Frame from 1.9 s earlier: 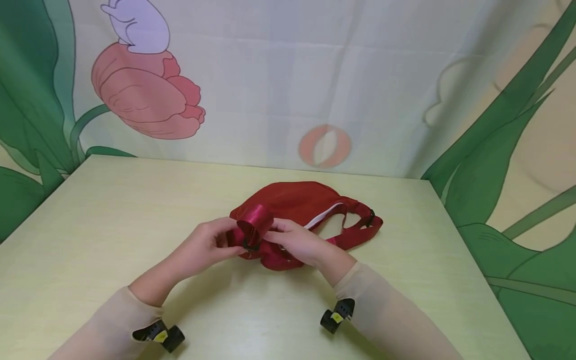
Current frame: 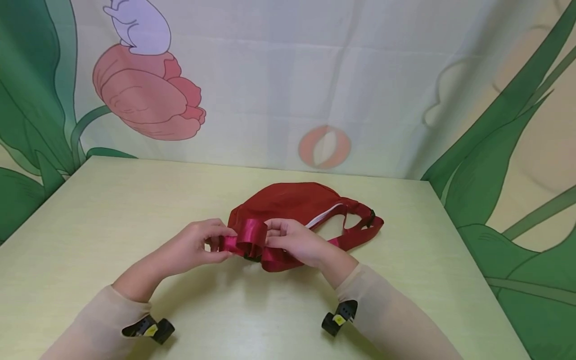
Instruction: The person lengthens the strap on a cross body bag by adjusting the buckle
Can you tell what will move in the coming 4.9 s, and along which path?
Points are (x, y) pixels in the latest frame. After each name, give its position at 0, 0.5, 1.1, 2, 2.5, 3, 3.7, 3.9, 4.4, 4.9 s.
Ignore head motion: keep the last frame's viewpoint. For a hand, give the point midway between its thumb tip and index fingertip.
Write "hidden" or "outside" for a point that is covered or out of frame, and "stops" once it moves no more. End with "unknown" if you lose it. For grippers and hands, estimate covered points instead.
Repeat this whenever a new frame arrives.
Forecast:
left hand: (238, 242) (247, 242) (252, 243) (237, 245) (250, 240) (252, 246) (239, 240) (255, 242) (251, 249) (230, 246)

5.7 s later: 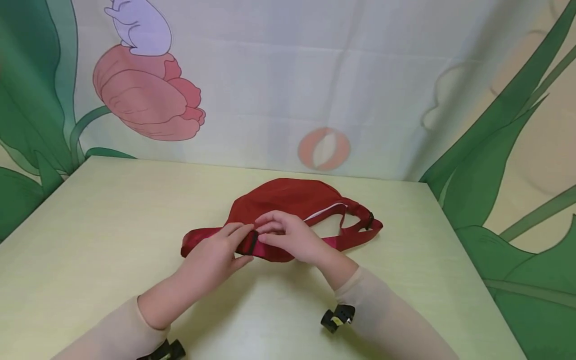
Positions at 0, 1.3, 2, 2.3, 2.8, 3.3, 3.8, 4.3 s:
red cross body bag with strap: (285, 204) (284, 204) (282, 205) (281, 205) (281, 205) (278, 207) (274, 207) (272, 208)

